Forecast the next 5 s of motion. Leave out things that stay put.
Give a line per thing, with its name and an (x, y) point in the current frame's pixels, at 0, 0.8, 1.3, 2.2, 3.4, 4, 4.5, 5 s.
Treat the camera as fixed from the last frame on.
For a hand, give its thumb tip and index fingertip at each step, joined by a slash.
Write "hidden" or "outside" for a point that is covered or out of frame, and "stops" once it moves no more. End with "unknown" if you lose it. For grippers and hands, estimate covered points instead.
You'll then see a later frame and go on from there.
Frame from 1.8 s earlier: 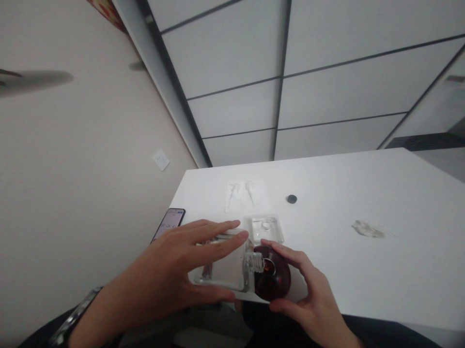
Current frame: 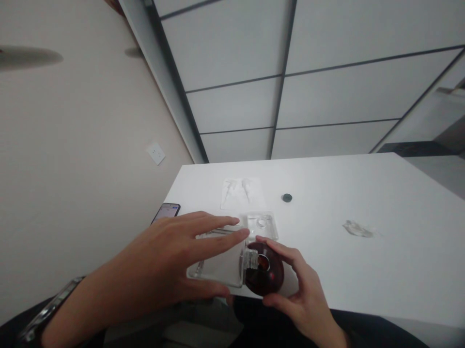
clear square bottle: (217, 257) (218, 258) (216, 259) (219, 257) (223, 259) (225, 260) stops
left hand: (222, 283)/(250, 233) (222, 285)/(249, 234) (215, 288)/(247, 237) (215, 293)/(241, 239) (227, 287)/(249, 236) (230, 284)/(254, 239) (233, 286)/(258, 242) (240, 293)/(251, 254)

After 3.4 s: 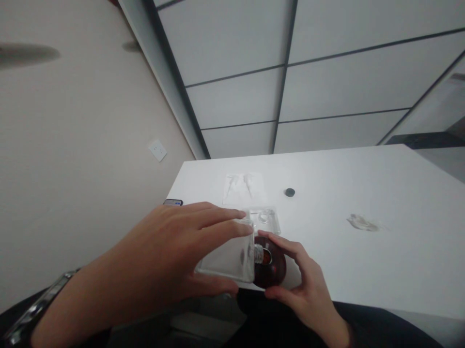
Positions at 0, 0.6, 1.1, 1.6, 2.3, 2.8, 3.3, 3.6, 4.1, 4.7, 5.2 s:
clear square bottle: (225, 252) (227, 253) (228, 254) (229, 254) (233, 254) (237, 254) (241, 255) (246, 256) (254, 257) (263, 260) (266, 262)
dark red round bottle: (267, 263) (268, 262) (269, 263) (271, 263) (272, 264) (274, 264) (275, 265) (277, 265) (280, 266) (284, 267) hidden
left hand: (229, 280)/(251, 230) (232, 276)/(256, 233) (235, 279)/(259, 236) (242, 285)/(253, 248) (249, 283)/(258, 257) (254, 289)/(263, 257) (261, 287)/(269, 259) (262, 284)/(276, 261) (277, 288)/(283, 264) (271, 285)/(288, 269) (272, 289)/(295, 269)

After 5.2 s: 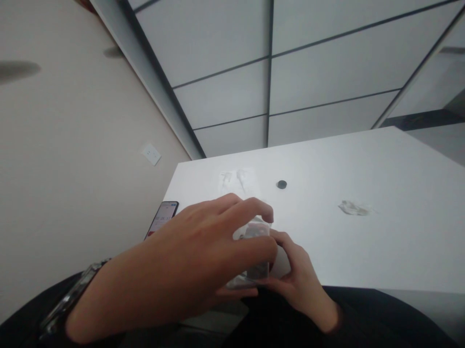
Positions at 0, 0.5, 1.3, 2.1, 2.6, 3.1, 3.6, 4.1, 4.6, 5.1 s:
clear square bottle: (247, 254) (253, 258) (262, 259) (267, 260) (271, 261) (274, 262) (275, 263) (274, 264) (266, 253) (271, 255)
left hand: (254, 279)/(272, 259) (254, 279)/(288, 246) (266, 276)/(304, 253) (265, 274)/(307, 260) (266, 266)/(310, 259) (266, 266)/(311, 259) (267, 267)/(312, 261) (264, 267)/(310, 268) (259, 264)/(304, 260) (259, 269)/(310, 262)
right hand: (251, 285)/(254, 231) (251, 279)/(254, 230) (252, 275)/(253, 236) (248, 276)/(252, 236) (250, 269)/(253, 237) (249, 267)/(254, 239) (247, 269)/(252, 237) (247, 270)/(252, 232) (247, 278)/(254, 231) (246, 277)/(253, 232)

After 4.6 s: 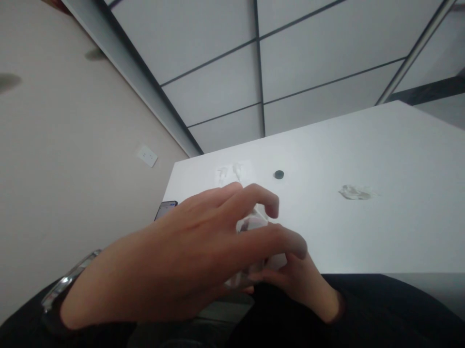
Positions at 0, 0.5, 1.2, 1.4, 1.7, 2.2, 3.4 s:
clear square bottle: (251, 248) (257, 249) (263, 255) (263, 255) (238, 243) (197, 238) (221, 206)
dark red round bottle: hidden hidden hidden hidden (263, 248) (248, 249) (275, 236)
left hand: (245, 259)/(288, 253) (246, 265)/(295, 254) (243, 259)/(303, 251) (247, 260)/(304, 249) (248, 268)/(278, 229) (219, 270)/(212, 208) (221, 218)/(216, 198)
right hand: (241, 273)/(247, 225) (241, 271)/(246, 226) (243, 261)/(245, 229) (243, 264)/(245, 226) (240, 274)/(247, 224) (243, 272)/(246, 224) (277, 239)/(278, 209)

